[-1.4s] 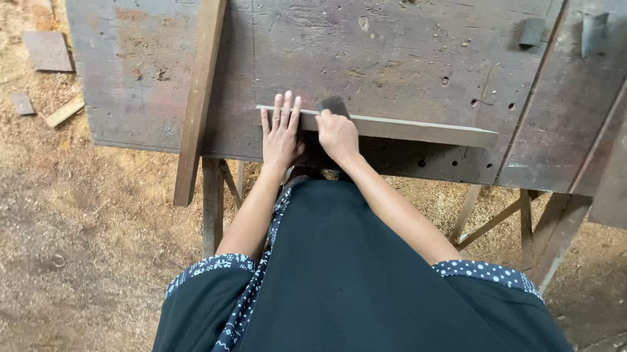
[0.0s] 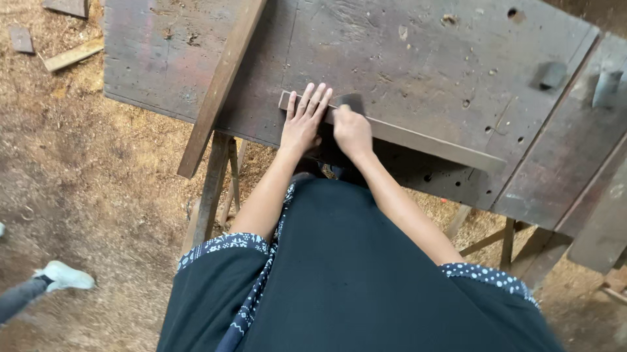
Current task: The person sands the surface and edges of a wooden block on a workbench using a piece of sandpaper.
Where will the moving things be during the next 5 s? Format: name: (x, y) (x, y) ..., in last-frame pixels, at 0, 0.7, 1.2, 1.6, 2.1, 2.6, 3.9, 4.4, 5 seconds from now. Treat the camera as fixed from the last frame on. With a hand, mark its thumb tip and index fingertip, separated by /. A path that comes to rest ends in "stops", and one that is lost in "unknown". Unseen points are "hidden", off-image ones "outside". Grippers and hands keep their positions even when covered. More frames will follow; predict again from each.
dark sandpaper piece: (352, 104) (419, 127) (432, 147) (452, 147) (426, 138) (456, 145) (483, 161) (479, 166) (445, 143)
long wooden block with angled ends: (392, 133) (392, 136) (391, 138) (389, 134) (385, 136) (383, 138) (384, 140) (382, 140) (387, 134)
left hand: (314, 139)/(327, 92) (318, 140)/(339, 97) (327, 144)/(352, 105) (329, 143)/(347, 109) (345, 150)/(366, 109) (352, 156)/(378, 116) (350, 158)/(378, 121) (349, 158)/(377, 122) (355, 155)/(384, 116)
right hand: (336, 111)/(340, 117) (403, 126)/(403, 135) (415, 145)/(413, 151) (437, 140)/(434, 150) (417, 140)/(414, 148) (445, 140)/(438, 148) (473, 151)/(465, 158) (468, 157)/(458, 170) (431, 144)/(430, 156)

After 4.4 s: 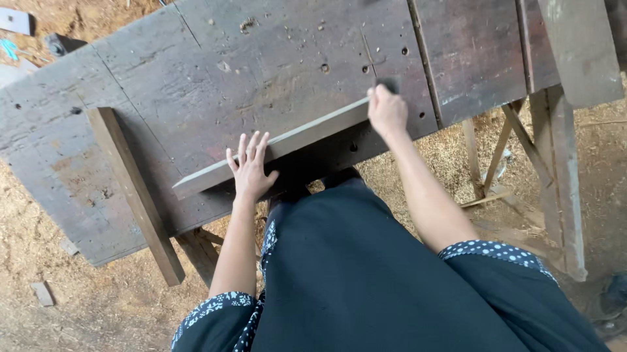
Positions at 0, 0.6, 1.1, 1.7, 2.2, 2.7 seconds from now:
dark sandpaper piece: (387, 86) (336, 97) (383, 71) (363, 90) (379, 77) (356, 98)
long wooden block with angled ends: (286, 142) (282, 135) (279, 136) (279, 138) (276, 139) (273, 144)
left hand: (276, 176)/(265, 135) (276, 170)/(262, 127) (275, 170)/(260, 128) (274, 174)/(261, 130) (274, 157)/(260, 129) (277, 162)/(270, 130)
right hand: (370, 87)/(374, 104) (324, 109)/(337, 117) (361, 80)/(369, 93) (349, 93)/(356, 106) (356, 83)/(358, 93) (347, 102)/(354, 109)

